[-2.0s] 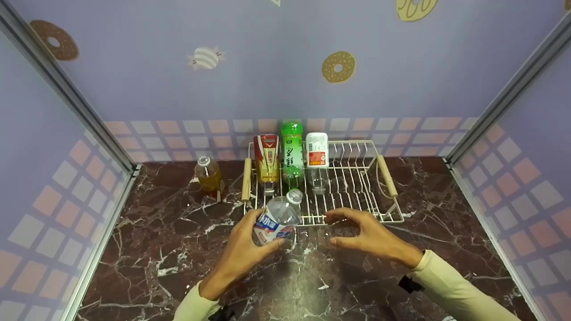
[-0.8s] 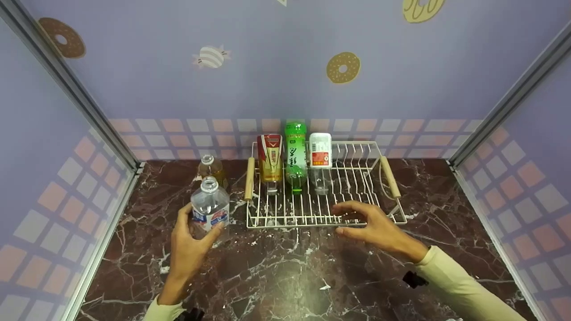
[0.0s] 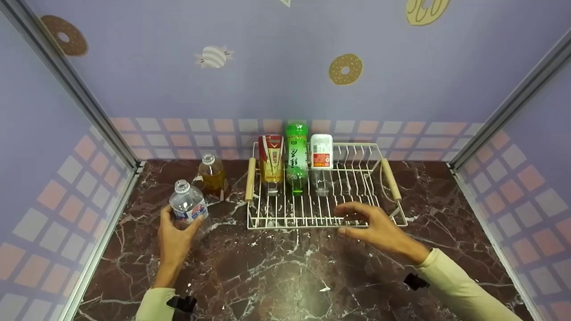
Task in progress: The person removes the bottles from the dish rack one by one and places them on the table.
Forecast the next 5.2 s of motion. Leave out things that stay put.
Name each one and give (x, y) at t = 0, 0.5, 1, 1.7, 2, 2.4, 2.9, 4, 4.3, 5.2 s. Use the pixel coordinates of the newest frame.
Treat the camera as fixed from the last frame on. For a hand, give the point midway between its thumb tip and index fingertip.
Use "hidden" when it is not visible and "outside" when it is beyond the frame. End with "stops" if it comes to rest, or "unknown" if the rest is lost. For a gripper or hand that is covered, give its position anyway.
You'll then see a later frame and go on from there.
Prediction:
left hand: (188, 207) (187, 199) (186, 198) (183, 199) (175, 201) (176, 195) (192, 192) (251, 207) (255, 206) (256, 201)
right hand: (335, 216) (336, 216) (337, 216) (337, 217) (336, 217) (335, 217) (338, 216) (343, 213) (342, 212) (343, 206)

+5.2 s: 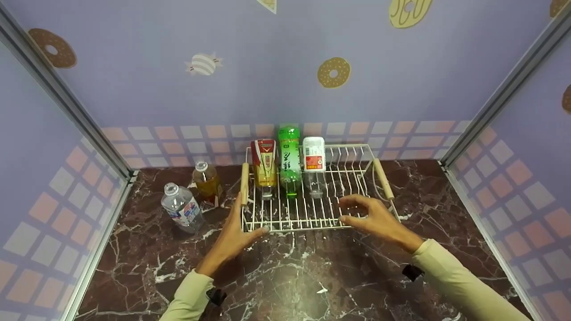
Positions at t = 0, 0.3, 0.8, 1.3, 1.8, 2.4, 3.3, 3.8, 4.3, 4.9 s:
clear bottle with white and red label: (314, 165) (314, 165) (314, 165) (314, 165) (314, 165) (314, 165) (314, 165) (317, 160) (335, 154) (347, 163)
right hand: (337, 207) (336, 204) (334, 192) (330, 181) (326, 170) (324, 169) (310, 170) (317, 168) (337, 166) (349, 174)

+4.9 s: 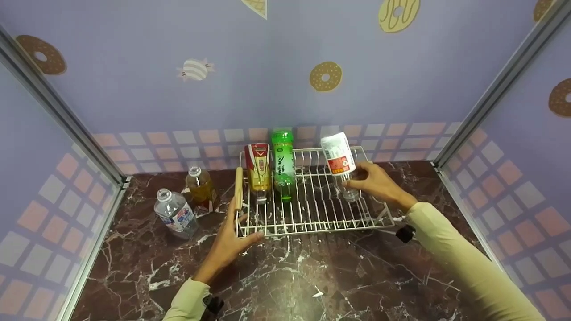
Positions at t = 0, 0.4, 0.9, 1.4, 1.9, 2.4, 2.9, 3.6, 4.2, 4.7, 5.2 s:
clear bottle with white and red label: (340, 166) (339, 173) (335, 182) (330, 192) (327, 201) (325, 209) (323, 215) (317, 222) (313, 236) (310, 247) (312, 254)
left hand: (245, 211) (245, 210) (245, 211) (245, 210) (243, 212) (243, 212) (245, 213) (266, 218) (282, 227) (296, 240) (304, 250)
right hand: (343, 176) (343, 184) (340, 193) (336, 204) (335, 214) (334, 222) (333, 227) (331, 230) (329, 235) (324, 243) (322, 249)

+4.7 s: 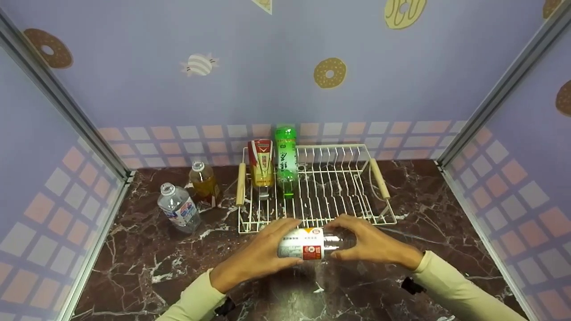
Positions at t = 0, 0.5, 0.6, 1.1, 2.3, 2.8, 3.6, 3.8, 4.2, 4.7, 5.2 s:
clear bottle with white and red label: (311, 243) (314, 250) (314, 251) (313, 255) (307, 252) (294, 249) (248, 237) (234, 237) (222, 239) (206, 237) (190, 237)
left hand: (298, 236) (306, 246) (308, 249) (312, 254) (303, 254) (292, 250) (252, 237) (241, 234) (228, 234) (209, 234) (192, 234)
right hand: (326, 239) (324, 245) (324, 246) (320, 250) (320, 241) (323, 233) stops

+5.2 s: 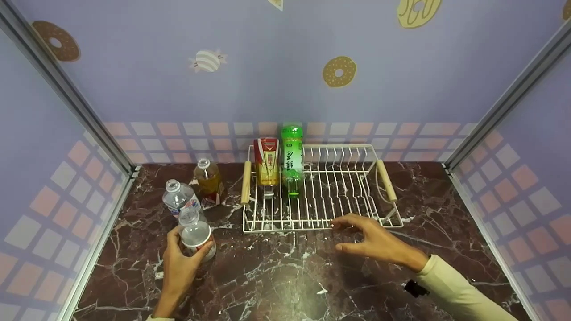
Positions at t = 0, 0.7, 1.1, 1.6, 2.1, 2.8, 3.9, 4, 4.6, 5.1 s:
left hand: (196, 231) (186, 228) (183, 223) (184, 209) (199, 195) (240, 202) (256, 207) stops
right hand: (330, 231) (331, 230) (331, 230) (331, 230) (335, 231) (332, 229) (330, 223) (330, 221) (327, 202) (323, 187)

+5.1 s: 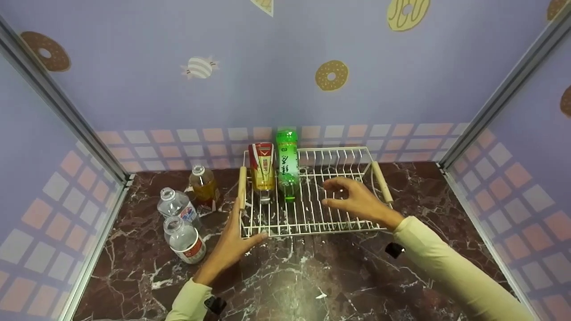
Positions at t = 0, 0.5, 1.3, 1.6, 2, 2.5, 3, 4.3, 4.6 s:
green tea bottle: (287, 164) (287, 164) (287, 164) (287, 164) (287, 164) (287, 164) (288, 163) (301, 161) (312, 165)
right hand: (320, 191) (314, 181) (304, 177) (301, 176) (293, 175) (290, 171) (288, 170) (298, 172) (309, 176)

